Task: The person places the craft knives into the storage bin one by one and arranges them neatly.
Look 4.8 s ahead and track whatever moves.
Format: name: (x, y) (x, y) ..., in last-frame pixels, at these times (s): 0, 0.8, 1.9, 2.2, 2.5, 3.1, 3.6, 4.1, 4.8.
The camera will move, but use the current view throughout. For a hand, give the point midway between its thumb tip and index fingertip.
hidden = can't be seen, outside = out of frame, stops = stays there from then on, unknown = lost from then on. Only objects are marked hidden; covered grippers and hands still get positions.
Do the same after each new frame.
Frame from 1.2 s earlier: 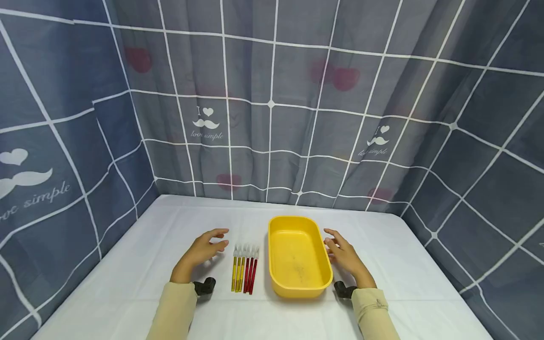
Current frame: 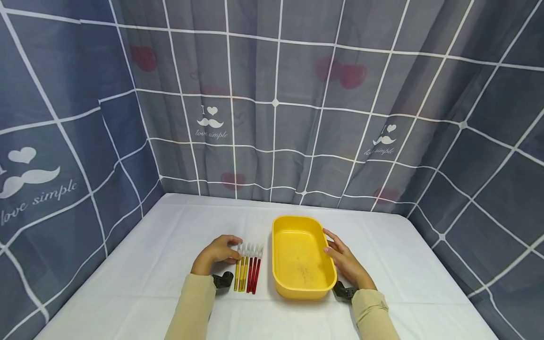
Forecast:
gold craft knife with clear cap: (237, 268) (236, 266) (245, 244) (254, 243) (263, 243) (276, 244) (296, 245) (309, 248) (317, 255)
left hand: (238, 254) (237, 249) (244, 227) (252, 225) (259, 225) (272, 225) (292, 227) (306, 231) (314, 239)

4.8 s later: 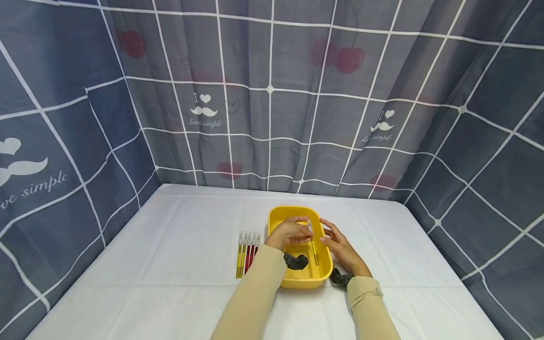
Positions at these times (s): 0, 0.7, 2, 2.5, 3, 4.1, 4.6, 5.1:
gold craft knife with clear cap: (314, 244) (315, 253) stops
left hand: (311, 228) (313, 238) (312, 224) (304, 217) (298, 215) (259, 209) (245, 216) (236, 225)

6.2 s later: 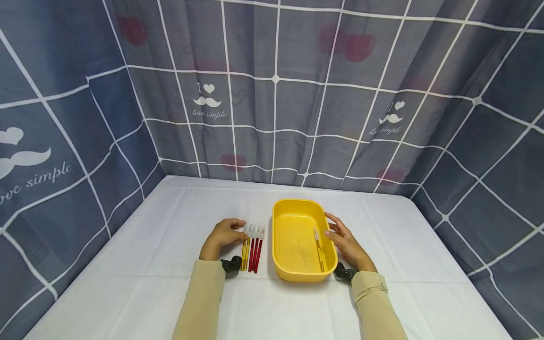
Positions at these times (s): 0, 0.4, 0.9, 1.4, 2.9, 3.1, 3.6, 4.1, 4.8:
gold craft knife with clear cap: (244, 249) (241, 247) (239, 245) (245, 239) (272, 229) (276, 229) (289, 227) (305, 228) (314, 229)
left hand: (243, 233) (242, 232) (239, 226) (242, 218) (266, 210) (270, 211) (285, 209) (301, 209) (310, 211)

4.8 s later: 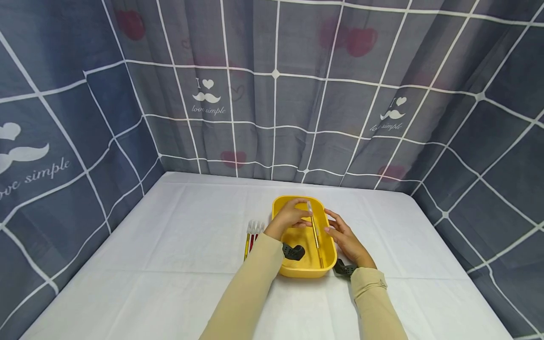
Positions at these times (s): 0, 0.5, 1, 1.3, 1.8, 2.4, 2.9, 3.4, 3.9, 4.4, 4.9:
gold craft knife with clear cap: (314, 226) (313, 233) (312, 243) (315, 246) stops
left hand: (310, 208) (310, 217) (312, 227) (314, 231) (313, 230) (317, 217) (311, 213) (298, 213) (275, 199) (255, 199) (249, 210)

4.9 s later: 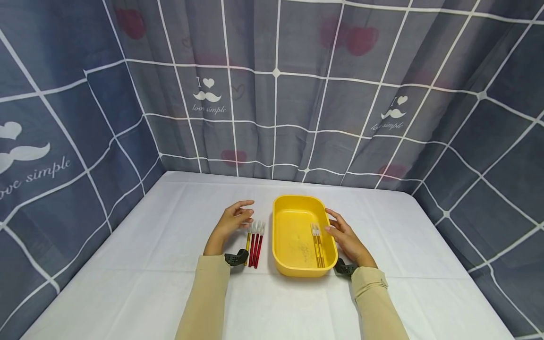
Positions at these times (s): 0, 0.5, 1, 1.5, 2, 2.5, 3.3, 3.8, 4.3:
gold craft knife with clear cap: (248, 243) (248, 243) (248, 243) (248, 243) (246, 246) (246, 238) (257, 224) (272, 225) (284, 225)
left hand: (250, 209) (247, 218) (248, 226) (249, 228) (249, 229) (247, 218) (257, 202) (271, 203) (280, 205)

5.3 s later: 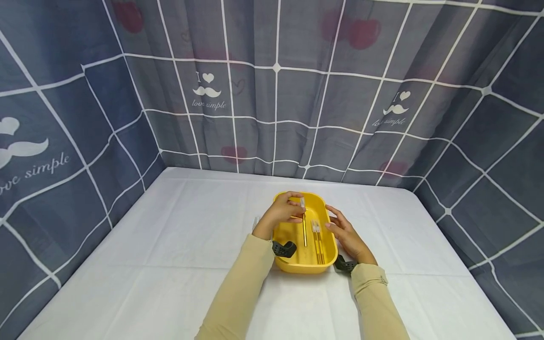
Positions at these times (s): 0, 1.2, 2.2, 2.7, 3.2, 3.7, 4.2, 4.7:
gold craft knife with clear cap: (304, 223) (312, 241) stops
left hand: (303, 204) (310, 224) (310, 222) (313, 213) (308, 210) (295, 205) (273, 193) (259, 192)

